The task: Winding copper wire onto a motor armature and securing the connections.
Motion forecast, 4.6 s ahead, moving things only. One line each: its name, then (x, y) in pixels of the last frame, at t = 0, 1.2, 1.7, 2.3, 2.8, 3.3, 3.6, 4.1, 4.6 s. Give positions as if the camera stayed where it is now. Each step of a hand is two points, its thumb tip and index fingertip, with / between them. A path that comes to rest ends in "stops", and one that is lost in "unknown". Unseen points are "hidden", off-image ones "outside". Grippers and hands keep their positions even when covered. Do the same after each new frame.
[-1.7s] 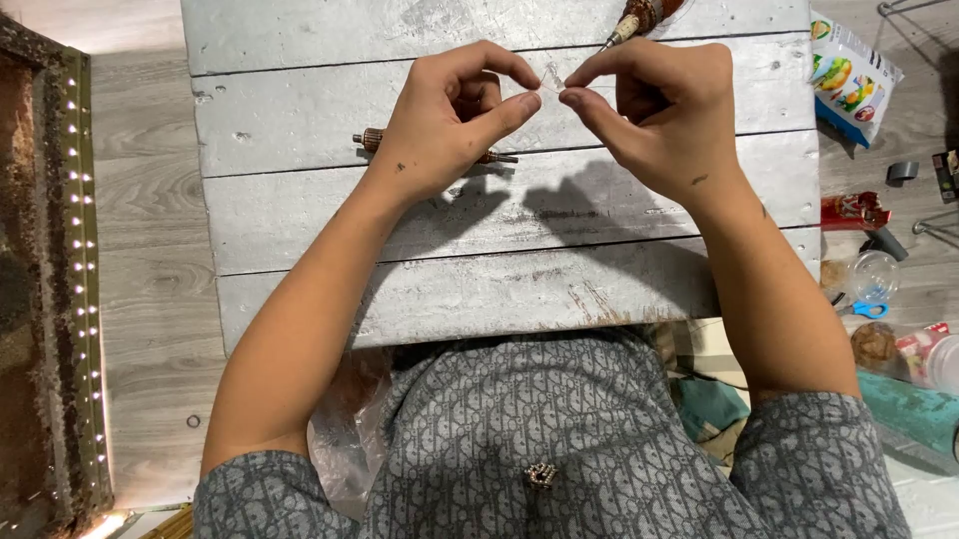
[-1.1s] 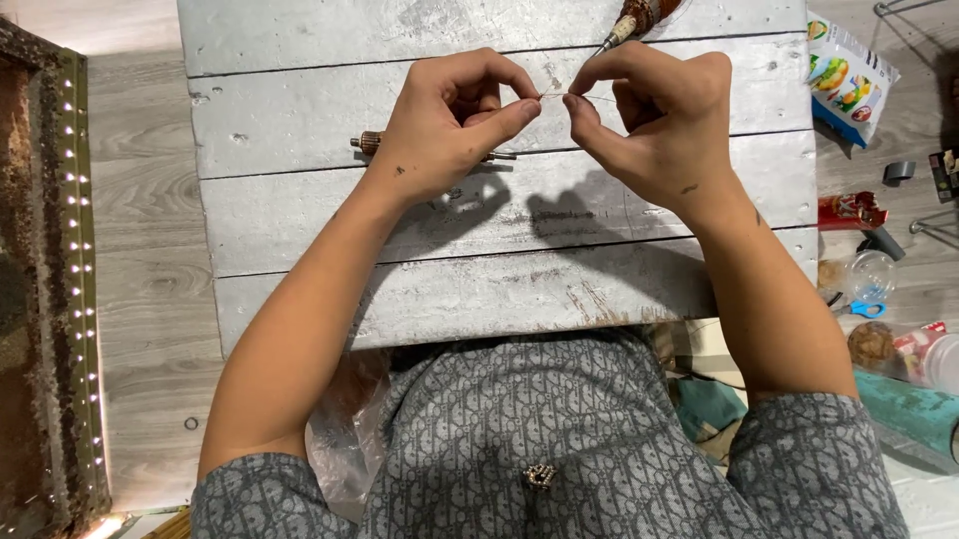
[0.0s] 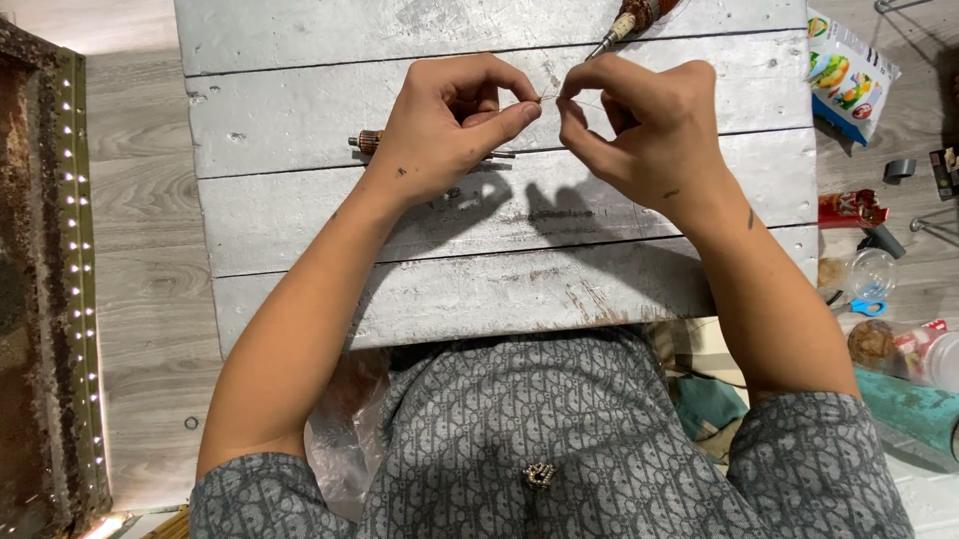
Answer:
short thin copper wire: (550, 99) (552, 100) (552, 88) (574, 69) (545, 109) (547, 112) (549, 108) stops
left hand: (533, 116)/(536, 107) (534, 116)/(533, 111) (527, 106)/(526, 107) (528, 107)/(542, 85) (540, 126)/(538, 110) (542, 133)/(534, 112) (543, 130)/(550, 103) (540, 129)/(541, 109) (541, 137)/(540, 127)
right hand: (561, 112)/(567, 100) (571, 127)/(576, 105) (578, 76)/(592, 79) (603, 54)/(609, 54) (557, 111)/(557, 106) (562, 122)/(571, 120) (561, 115)/(576, 116) (561, 118)/(579, 116) (568, 100)/(574, 100)

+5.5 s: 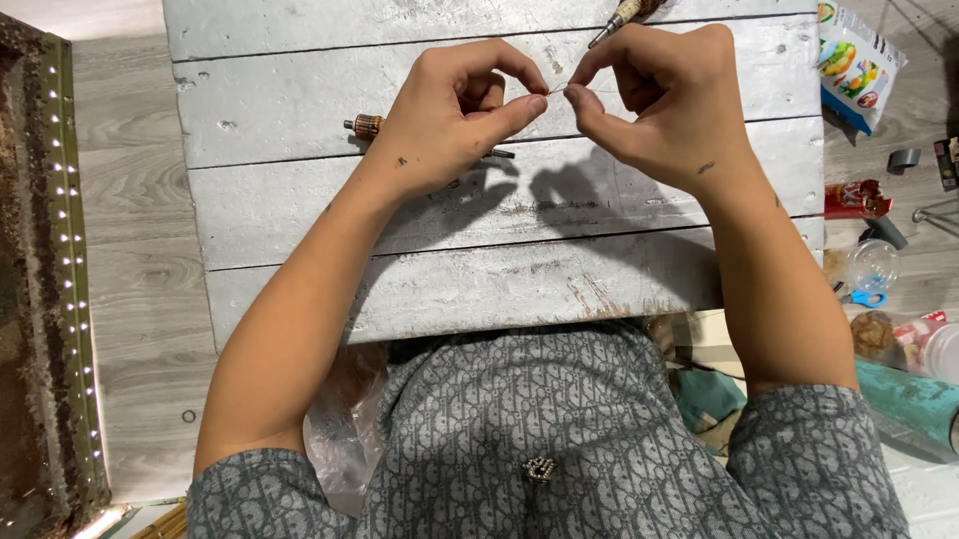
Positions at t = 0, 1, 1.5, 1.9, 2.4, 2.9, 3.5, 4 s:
right hand: (571, 96)/(583, 88) (562, 96)/(567, 90) (566, 90)/(567, 71) (571, 93)/(557, 61) (558, 96)/(564, 79) (577, 83)/(585, 70) (573, 92)/(572, 84) (563, 93)/(566, 85)

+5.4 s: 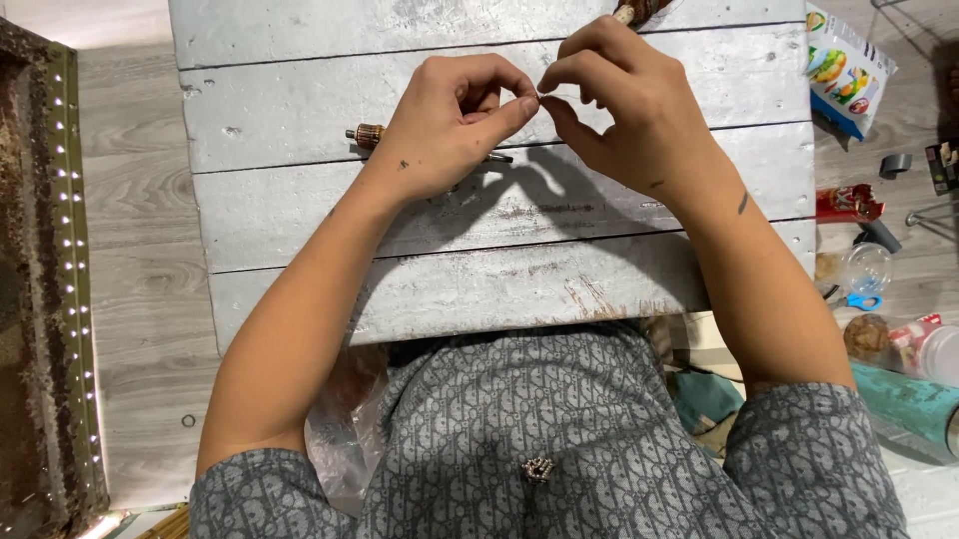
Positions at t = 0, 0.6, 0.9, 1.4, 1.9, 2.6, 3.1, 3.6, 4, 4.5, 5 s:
short thin copper wire: (538, 96) (549, 112) (555, 110) (554, 106) (548, 103) (551, 106) (550, 112) stops
left hand: (532, 108)/(535, 110) (542, 123)/(545, 114) (546, 116)/(549, 96) (546, 115)/(540, 116) (530, 117)/(540, 99) (531, 118)/(540, 101) (533, 122)/(540, 107) (536, 117)/(540, 107) (533, 116)/(536, 106) (532, 115)/(544, 99) (531, 118)/(545, 94)
right hand: (555, 98)/(553, 88) (560, 117)/(565, 107) (566, 119)/(567, 117) (565, 113)/(563, 101) (560, 109)/(563, 100) (557, 109)/(560, 115) (555, 114)/(556, 128) (559, 115)/(559, 125) (554, 110)/(557, 127) stops

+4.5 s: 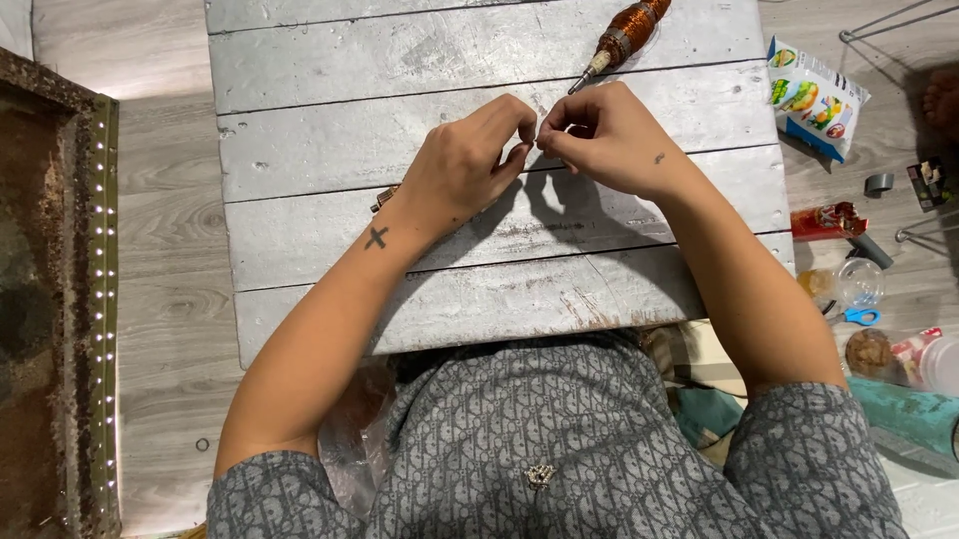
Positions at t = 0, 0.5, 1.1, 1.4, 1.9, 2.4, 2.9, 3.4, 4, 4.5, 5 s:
short thin copper wire: (535, 142) (534, 142) (535, 128) (531, 122) (531, 125) (526, 128) (522, 124) (522, 128) (517, 127) (525, 117) (527, 114)
left hand: (520, 143)/(529, 129) (519, 146)/(529, 124) (520, 140)/(534, 116) (513, 128)/(535, 105) (514, 127)/(540, 105) (511, 127)/(536, 106) (515, 128)/(533, 112) (511, 132)/(515, 118) (501, 132)/(523, 95) (506, 132)/(529, 100) (514, 118)/(521, 109)
right hand: (543, 144)/(544, 157) (538, 143)/(541, 158) (535, 137)/(543, 156) (538, 135)/(533, 142) (536, 135)/(536, 140) (533, 135)/(531, 139) (535, 131)/(532, 132) (533, 136)/(532, 132) (533, 127)/(533, 125) (533, 124)/(535, 143) (545, 112)/(538, 121)

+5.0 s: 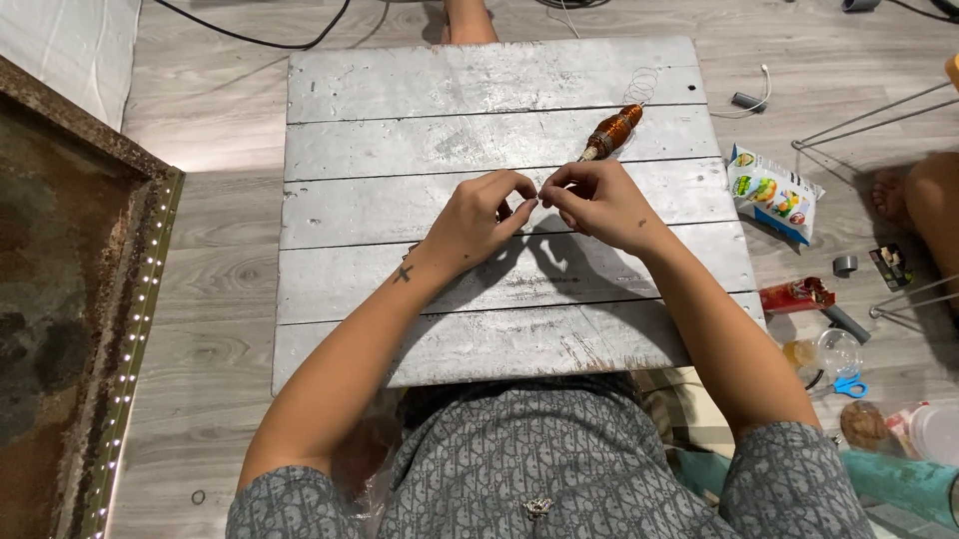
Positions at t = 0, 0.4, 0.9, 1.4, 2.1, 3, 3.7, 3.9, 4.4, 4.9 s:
right hand: (551, 195)/(546, 202) (544, 192)/(538, 183) (547, 189)/(539, 187) (550, 187)/(542, 187) (551, 191)/(542, 192) (551, 194)/(545, 206) (551, 189)/(544, 198) (546, 183)/(545, 189) (551, 181)/(552, 183) (548, 190)/(553, 200)

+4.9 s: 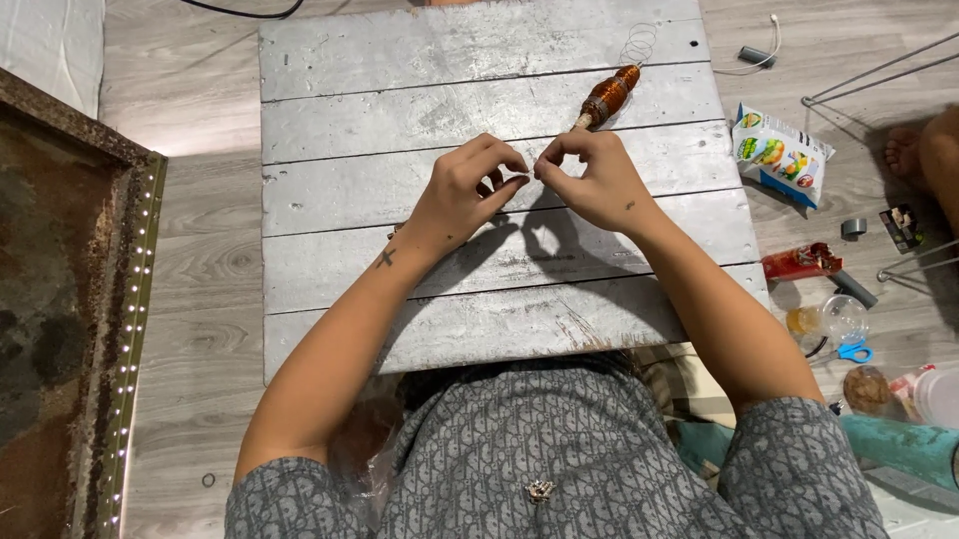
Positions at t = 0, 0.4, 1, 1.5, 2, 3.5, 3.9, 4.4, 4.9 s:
left hand: (521, 175)/(526, 163) (523, 172)/(529, 167) (523, 172)/(524, 170) (520, 178)/(522, 173) (521, 175)/(519, 174) (519, 168)/(507, 174) (516, 164)/(507, 171) (518, 175)/(518, 174) (523, 187)/(521, 183)
right hand: (538, 165)/(544, 176) (541, 165)/(543, 177) (542, 162)/(538, 171) (535, 163)/(534, 167) (537, 172)/(537, 176) (538, 161)/(536, 157) (530, 176)/(525, 171) (539, 155)/(531, 154) (543, 153)/(542, 149)

